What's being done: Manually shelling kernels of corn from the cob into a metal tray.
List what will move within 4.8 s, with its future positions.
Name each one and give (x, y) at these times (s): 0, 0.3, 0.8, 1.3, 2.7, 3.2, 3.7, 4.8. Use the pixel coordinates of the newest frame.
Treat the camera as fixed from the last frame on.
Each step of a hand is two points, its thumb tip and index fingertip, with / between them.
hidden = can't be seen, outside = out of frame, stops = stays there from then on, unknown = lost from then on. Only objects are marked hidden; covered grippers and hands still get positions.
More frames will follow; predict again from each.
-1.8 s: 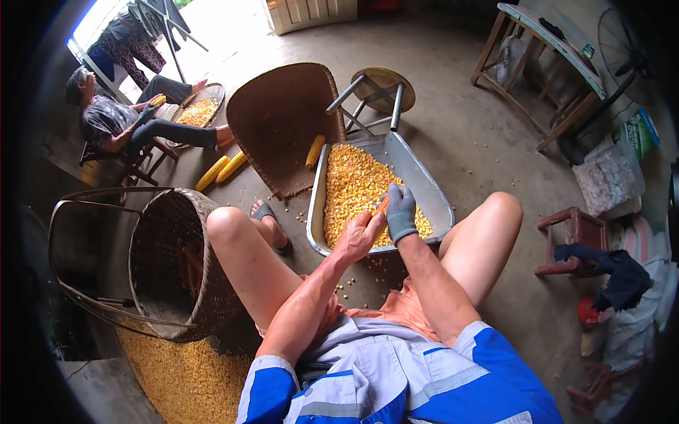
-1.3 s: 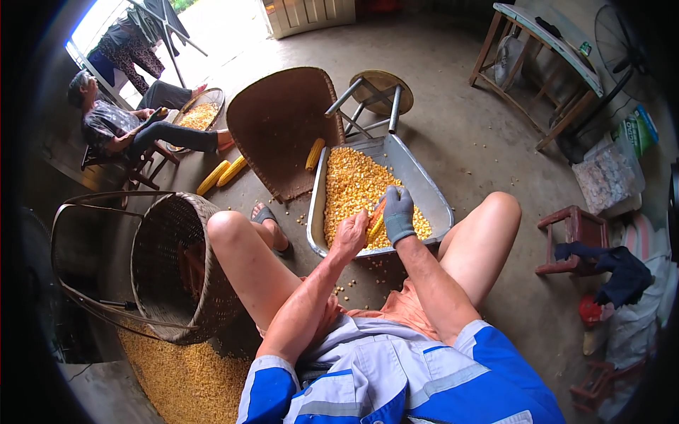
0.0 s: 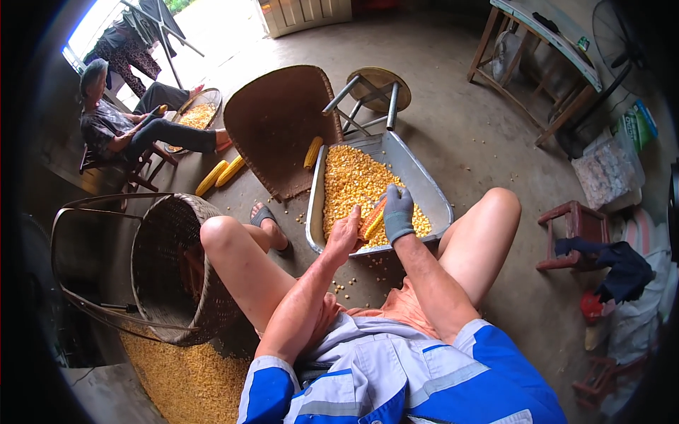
partly shelled corn cob with reddish core: (373, 220) (378, 213) (372, 209) (364, 217) (359, 214) (359, 219) (354, 211) (355, 212)
left hand: (358, 208)/(365, 229) (365, 209)/(368, 221) (380, 226)/(372, 215) (370, 233)/(358, 225) (367, 232)/(364, 227) (369, 232)/(364, 223) (365, 232)/(356, 237) (366, 231)/(363, 228)
right hand: (393, 184)/(387, 190) (397, 183)/(394, 189) (389, 183)/(384, 186) (366, 191)/(376, 208) (375, 191)/(375, 201) (357, 202)/(371, 210) (361, 200)/(366, 204) (358, 202)/(364, 213)

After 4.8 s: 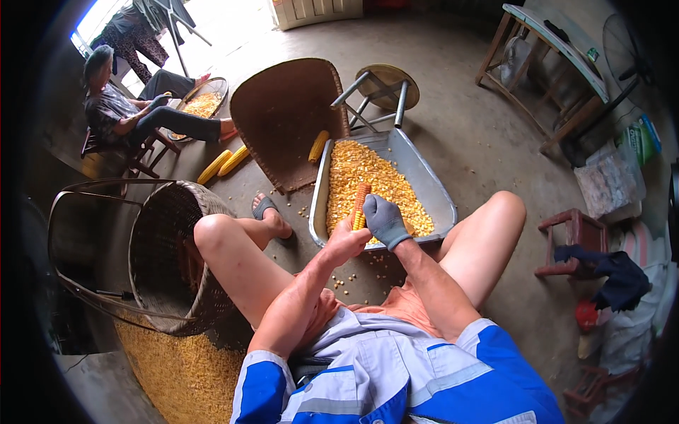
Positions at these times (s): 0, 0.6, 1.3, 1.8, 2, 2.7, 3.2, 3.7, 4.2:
partly shelled corn cob with reddish core: (360, 208) (358, 205) (355, 205) (351, 204) (353, 202) (379, 214) (379, 222) (390, 216) (342, 191)
left hand: (371, 228)/(367, 225) (371, 226)/(357, 210) (370, 226)/(353, 214) (370, 227)/(367, 220) (368, 224)/(363, 213) (380, 222)/(368, 217) (369, 208)/(374, 226) (360, 202)/(350, 199) (329, 201)/(342, 209)
right hand: (363, 198)/(368, 209) (352, 207)/(370, 217) (351, 209)/(362, 221) (353, 213)/(362, 216) (360, 204)/(367, 209) (399, 175)/(390, 175) (400, 173)/(392, 173) (412, 172)/(406, 174) (391, 180)/(387, 185)

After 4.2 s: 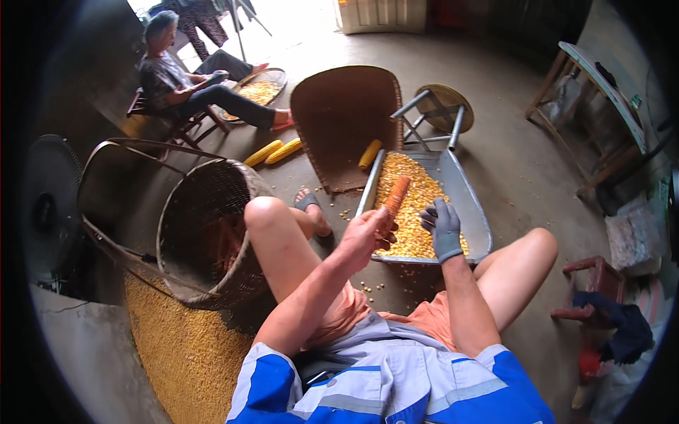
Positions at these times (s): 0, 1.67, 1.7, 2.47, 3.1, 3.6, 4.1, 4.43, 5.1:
full yellow ear of corn: (369, 154) (369, 154) (369, 154) (369, 154) (355, 143) (405, 172) (429, 215) (403, 214) (401, 236)
left hand: (381, 209)/(390, 219) (293, 127)/(295, 133) (306, 130)/(307, 136) (361, 173)/(351, 169) (342, 151)/(341, 157) (373, 169)/(375, 178) (424, 208)/(430, 219) (399, 204)/(411, 209) (396, 231)/(405, 235)
right hand: (439, 200)/(433, 203) (454, 206)/(453, 206) (457, 208)/(456, 207) (456, 226)/(456, 214) (454, 239)/(456, 225) (448, 217)/(458, 186) (434, 230)/(430, 237) (430, 234)/(429, 237) (434, 250)/(441, 244)

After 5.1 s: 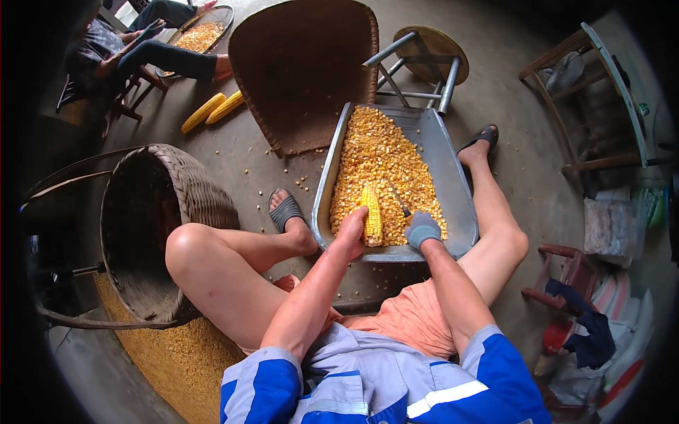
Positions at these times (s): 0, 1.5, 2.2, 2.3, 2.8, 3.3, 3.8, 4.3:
full yellow ear of corn: (371, 214) (365, 208) (365, 205) (365, 205) (367, 202) (362, 201) stops
screwdriver with orange wooden handle: (405, 210) (405, 266) (399, 274) (398, 273) (391, 274) (385, 259) (387, 253) (378, 240)
left hand: (366, 208)/(376, 210) (355, 200)/(372, 202) (357, 198)/(373, 204) (357, 198)/(373, 204) (360, 198)/(378, 205) (357, 198)/(372, 205) stops
right hand: (409, 226)/(416, 219) (413, 291)/(421, 268) (405, 299)/(411, 276) (403, 299)/(409, 275) (394, 299)/(400, 273) (385, 281)/(391, 257) (388, 271)/(391, 249) (381, 256)/(384, 238)

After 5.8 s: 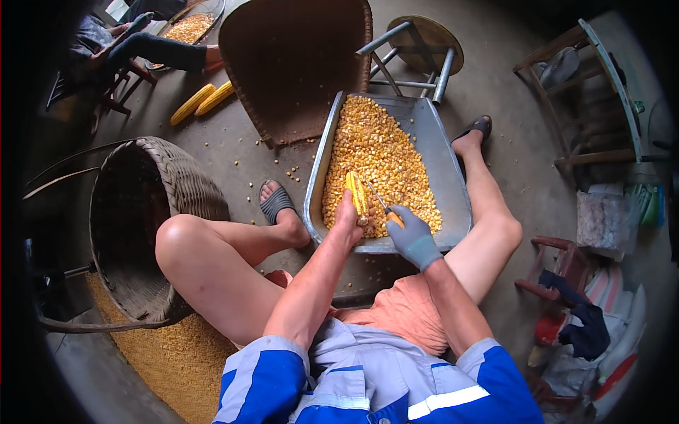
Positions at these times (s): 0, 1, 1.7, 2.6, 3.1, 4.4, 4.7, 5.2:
screwdriver with orange wooden handle: (386, 211) (395, 258) (382, 256) (397, 214) (380, 192) (390, 198) (398, 251) (391, 252)
right hand: (391, 222)/(393, 211) (401, 277)/(403, 255) (382, 273)/(386, 253) (391, 233)/(391, 220) (367, 214)/(373, 201) (388, 212)/(394, 200) (402, 273)/(408, 249) (396, 274)/(400, 252)

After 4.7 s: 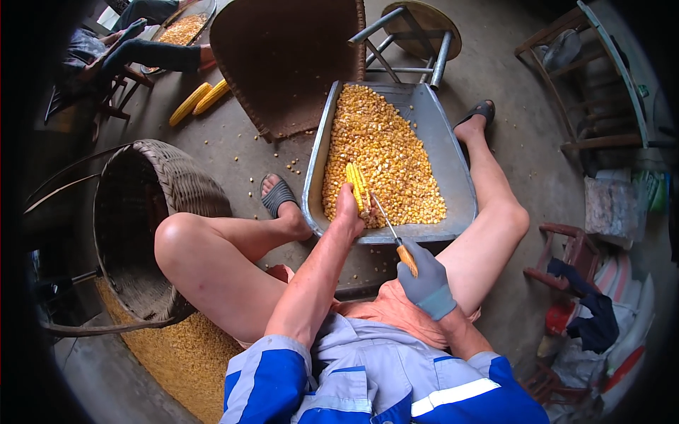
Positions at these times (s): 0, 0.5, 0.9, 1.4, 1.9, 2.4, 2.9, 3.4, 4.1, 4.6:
screwdriver with orange wooden handle: (398, 241) (391, 243) (393, 241) (379, 235) (376, 221) (380, 217) (375, 211) (369, 188) (368, 184) (389, 182)
right hand: (403, 264)/(408, 239) (397, 265)/(401, 242) (399, 261)/(401, 236) (384, 251)/(387, 233) (381, 238)/(383, 220) (385, 233)/(386, 216) (382, 225)/(383, 211) (372, 197)/(375, 190) (374, 195)/(375, 185) (384, 191)/(393, 177)

